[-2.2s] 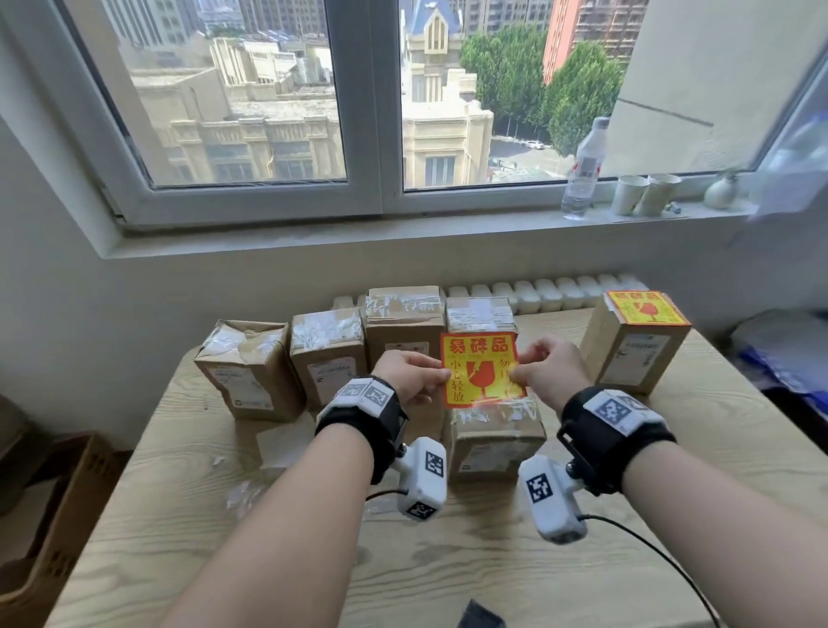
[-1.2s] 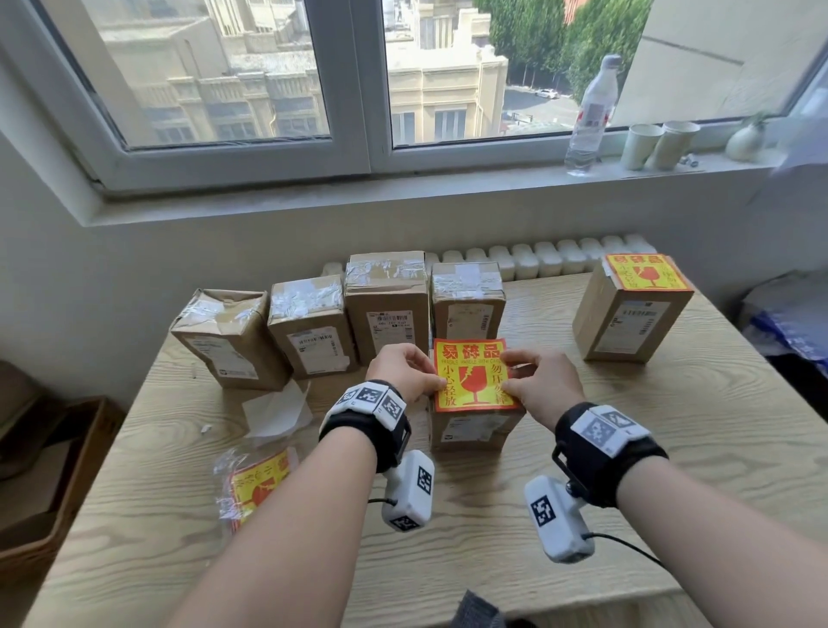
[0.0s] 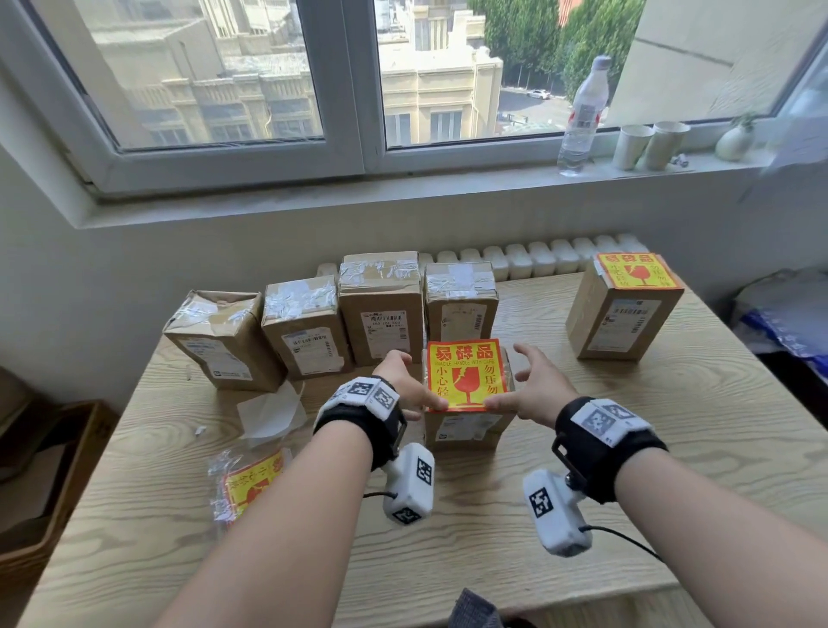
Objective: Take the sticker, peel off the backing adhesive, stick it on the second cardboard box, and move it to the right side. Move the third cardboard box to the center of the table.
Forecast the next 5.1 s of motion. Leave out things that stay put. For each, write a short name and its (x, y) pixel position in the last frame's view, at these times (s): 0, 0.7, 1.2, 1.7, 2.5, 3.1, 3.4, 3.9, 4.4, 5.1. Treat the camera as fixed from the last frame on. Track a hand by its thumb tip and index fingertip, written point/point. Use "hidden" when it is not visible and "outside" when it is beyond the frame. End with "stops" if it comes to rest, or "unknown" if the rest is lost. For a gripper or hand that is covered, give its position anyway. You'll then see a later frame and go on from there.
yellow and red fragile sticker: (466, 375) (465, 378) (527, 341) (542, 283) (546, 288) (554, 279) stops
small taped cardboard box: (467, 409) (467, 409) (524, 375) (536, 319) (539, 322) (546, 313) stops
small taped cardboard box: (459, 303) (459, 303) (459, 303) (459, 303) (459, 303) (459, 303) (464, 301) (465, 301) (470, 319) (473, 402)
left hand: (448, 407)/(414, 357) (435, 379)/(418, 360) (507, 346)/(504, 342) (526, 295)/(526, 290) (545, 291)/(525, 312) (432, 277)/(436, 275) (433, 278)/(434, 263) (451, 294)/(434, 275) (451, 317)/(425, 307) (436, 373)/(432, 388)
right hand: (484, 405)/(514, 343) (497, 368)/(503, 354) (553, 336)/(558, 325) (577, 296)/(575, 265) (607, 281)/(603, 264) (514, 265)/(502, 256) (498, 288)/(490, 272) (496, 310)/(489, 287) (498, 313)/(504, 289) (514, 359)/(521, 380)

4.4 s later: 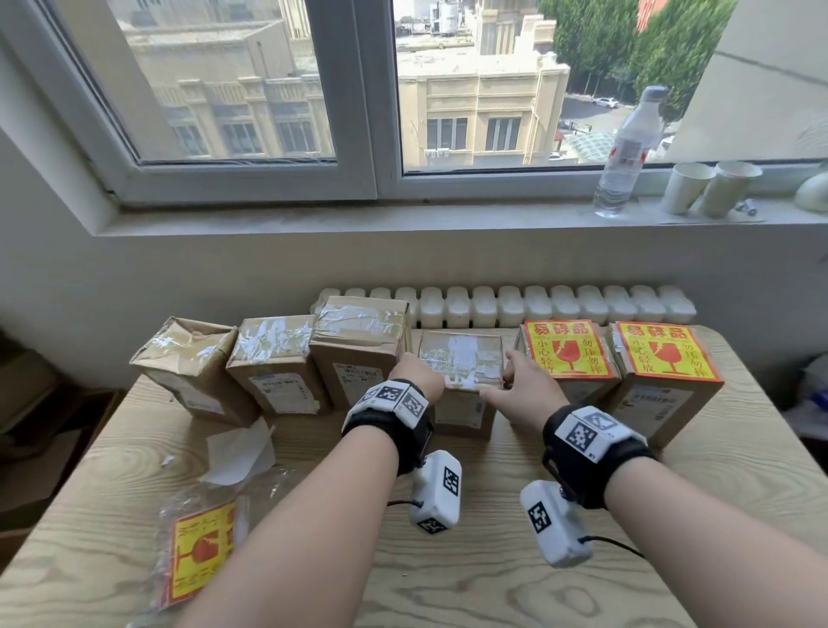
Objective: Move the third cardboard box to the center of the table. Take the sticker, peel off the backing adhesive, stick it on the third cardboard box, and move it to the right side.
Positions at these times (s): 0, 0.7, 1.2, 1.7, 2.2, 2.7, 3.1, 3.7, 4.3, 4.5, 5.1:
small taped cardboard box: (459, 382) (443, 488) (442, 501) (459, 491) stops
clear plastic bag of stickers: (203, 546) (203, 546) (203, 546) (203, 546) (214, 546) (239, 561) (224, 552) (215, 555) (163, 550) (145, 563) (145, 563)
yellow and red fragile sticker: hidden hidden hidden hidden hidden hidden hidden (262, 538) (299, 501) (296, 491) (290, 474)
left hand: (433, 382)/(409, 363) (401, 451)/(392, 471) (394, 466)/(390, 491) (252, 498)/(257, 507) (154, 530)/(148, 527) (209, 546)/(203, 550) (203, 540)/(205, 538) (211, 538)/(208, 533) (159, 529)/(155, 523) (152, 500)/(145, 475) (262, 439)/(259, 445)
right hand: (483, 389)/(499, 356) (490, 453)/(495, 482) (491, 467)/(496, 463) (346, 465)/(340, 457) (327, 496)/(301, 502) (260, 551)/(273, 550) (231, 548)/(271, 540) (281, 531)/(288, 526) (324, 488)/(309, 490) (324, 474)/(311, 484) (307, 440)/(298, 447)

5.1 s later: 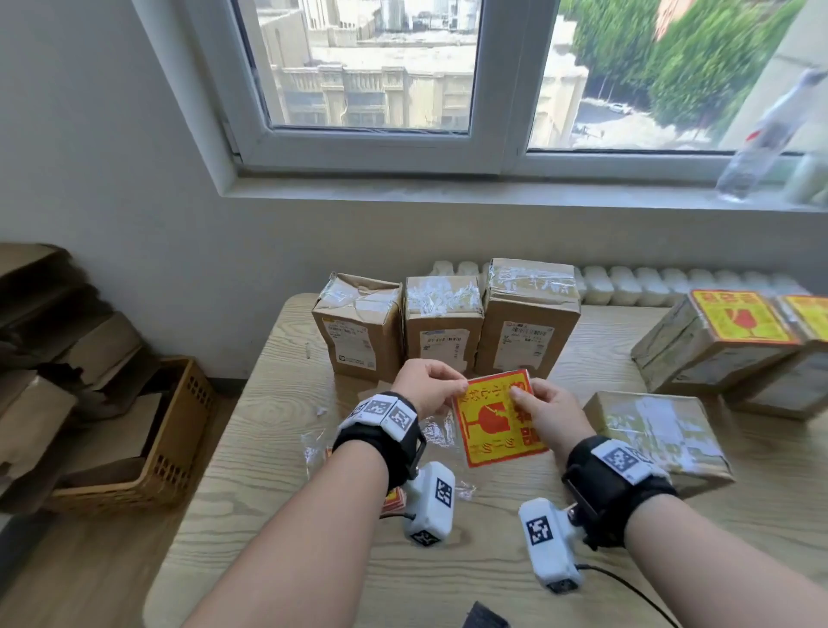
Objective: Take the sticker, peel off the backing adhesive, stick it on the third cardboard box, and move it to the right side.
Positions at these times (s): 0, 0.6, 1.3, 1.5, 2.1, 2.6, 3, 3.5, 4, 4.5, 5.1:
yellow and red fragile sticker: (498, 417) (487, 453) (487, 453) (491, 450) (486, 446) (481, 435) (490, 426) (487, 409) (484, 410) (499, 396) (590, 338)
white sticker backing sheet: hidden hidden hidden hidden hidden hidden (467, 395) (397, 406) (388, 406) hidden hidden
left hand: (465, 383)/(465, 388) (482, 391)/(481, 399) (462, 402)/(483, 403) (475, 413)/(485, 406) (473, 407)/(488, 399) (484, 406)/(480, 396) (478, 398)/(478, 392) (382, 402)/(382, 385) (373, 386)/(347, 373) (485, 368)/(474, 368) (554, 336)/(539, 326)
right hand: (510, 387)/(502, 393) (481, 413)/(482, 423) (481, 411)/(488, 421) (483, 408)/(491, 403) (484, 406)/(493, 404) (484, 403)/(494, 399) (489, 409)/(486, 381) (504, 395)/(508, 371) (497, 389)/(495, 370) (510, 370)/(510, 354) (641, 369)/(665, 362)

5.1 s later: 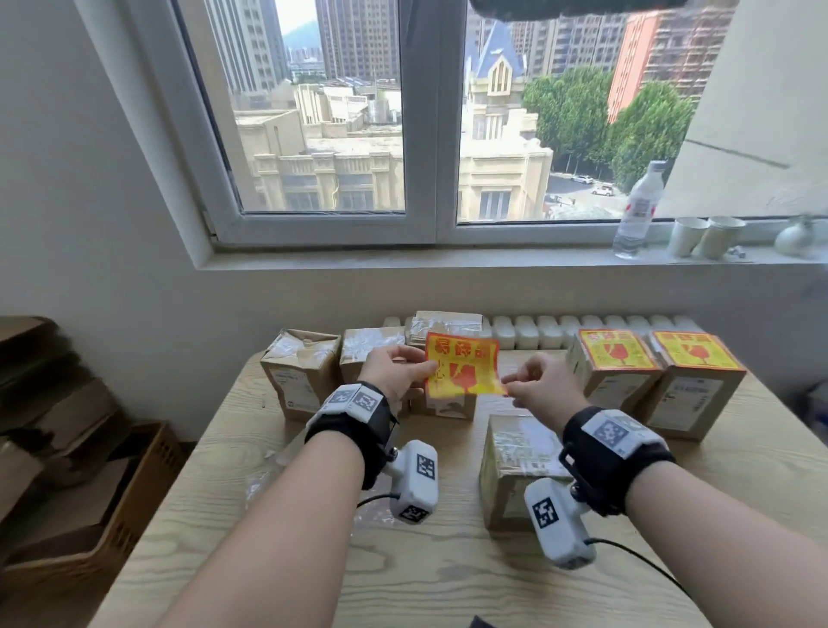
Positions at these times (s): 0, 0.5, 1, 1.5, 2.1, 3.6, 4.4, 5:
small taped cardboard box: (521, 469) (521, 469) (521, 469) (521, 469) (521, 469) (551, 460) (537, 385) (546, 377)
yellow and red fragile sticker: (463, 366) (531, 398) (539, 417) (537, 437) (537, 440) (549, 426) (535, 361) (545, 353)
left hand: (436, 366)/(425, 359) (504, 405)/(503, 391) (519, 436)/(514, 406) (517, 459)/(507, 421) (526, 463)/(509, 418) (523, 441)/(518, 428) (524, 378)/(506, 373) (527, 370)/(518, 369)
right hand: (506, 390)/(517, 382) (567, 423)/(564, 415) (572, 444)/(562, 412) (570, 447)/(560, 428) (570, 449)/(560, 429) (577, 437)/(584, 422) (577, 368)/(570, 362) (602, 362)/(597, 346)

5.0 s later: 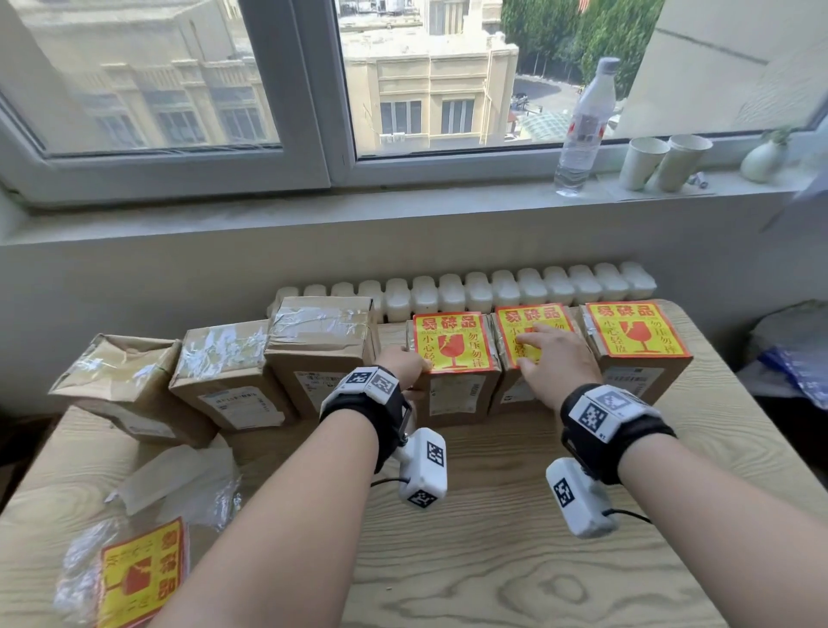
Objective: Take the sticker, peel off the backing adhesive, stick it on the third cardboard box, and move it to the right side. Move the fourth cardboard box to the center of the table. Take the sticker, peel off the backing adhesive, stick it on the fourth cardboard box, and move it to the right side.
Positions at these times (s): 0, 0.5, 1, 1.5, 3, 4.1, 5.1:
tall taped cardboard box: (323, 355) (323, 355) (323, 355) (331, 360) (398, 482) (439, 469) (439, 469)
clear plastic bag of stickers: (140, 574) (140, 574) (140, 574) (140, 574) (140, 574) (140, 574) (160, 589)
left hand: (428, 368)/(421, 362) (418, 377)/(407, 364) (311, 420)/(327, 398) (256, 357)/(263, 323) (331, 477)/(323, 456) (74, 546)/(91, 535) (136, 577)/(126, 569)
right hand: (519, 355)/(517, 330) (501, 366)/(493, 346) (426, 414)/(415, 400) (356, 371)/(363, 343) (437, 456)/(439, 445) (224, 499)/(205, 507) (197, 575)/(216, 561)

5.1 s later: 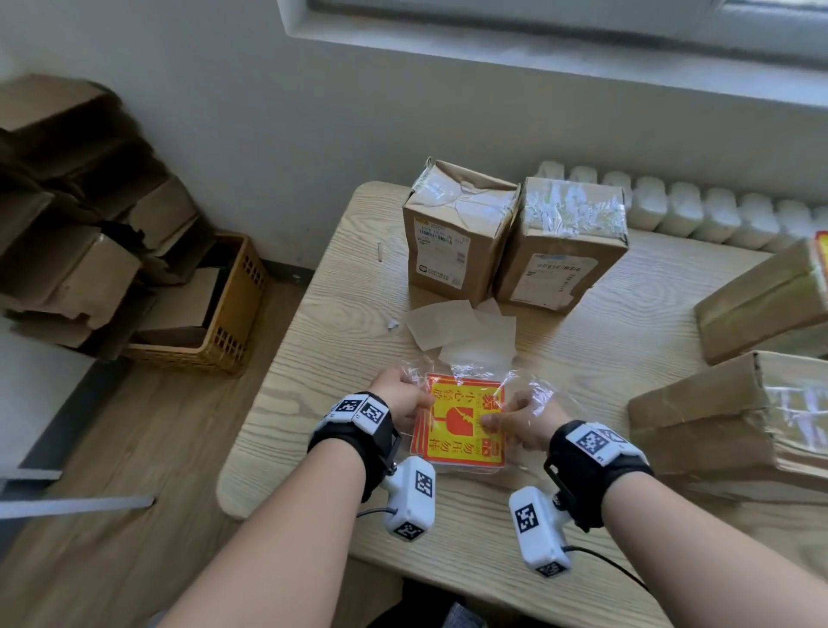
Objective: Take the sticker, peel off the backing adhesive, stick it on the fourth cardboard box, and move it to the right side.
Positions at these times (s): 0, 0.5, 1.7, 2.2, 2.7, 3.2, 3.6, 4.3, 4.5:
yellow and red fragile sticker: (466, 420) (506, 400) (630, 371) (615, 371) (609, 371) (617, 384) (591, 347) (618, 337) (606, 330)
white sticker backing sheet: hidden hidden hidden hidden hidden hidden (602, 322) (558, 323) (518, 314)
left hand: (431, 404)/(417, 393) (418, 381)/(397, 363) (605, 311)/(593, 310) (613, 312)/(606, 321) (615, 305)/(614, 317) (586, 320)/(615, 316) (598, 322)/(604, 313) (554, 314)/(558, 291) (502, 307)/(508, 285)
right hand: (481, 421)/(504, 416) (528, 388)/(531, 399) (623, 322)/(622, 322) (630, 326)/(634, 317) (630, 317)/(624, 318) (636, 321)/(630, 323) (632, 323)/(629, 320) (632, 320)/(636, 313) (639, 323)/(637, 300)

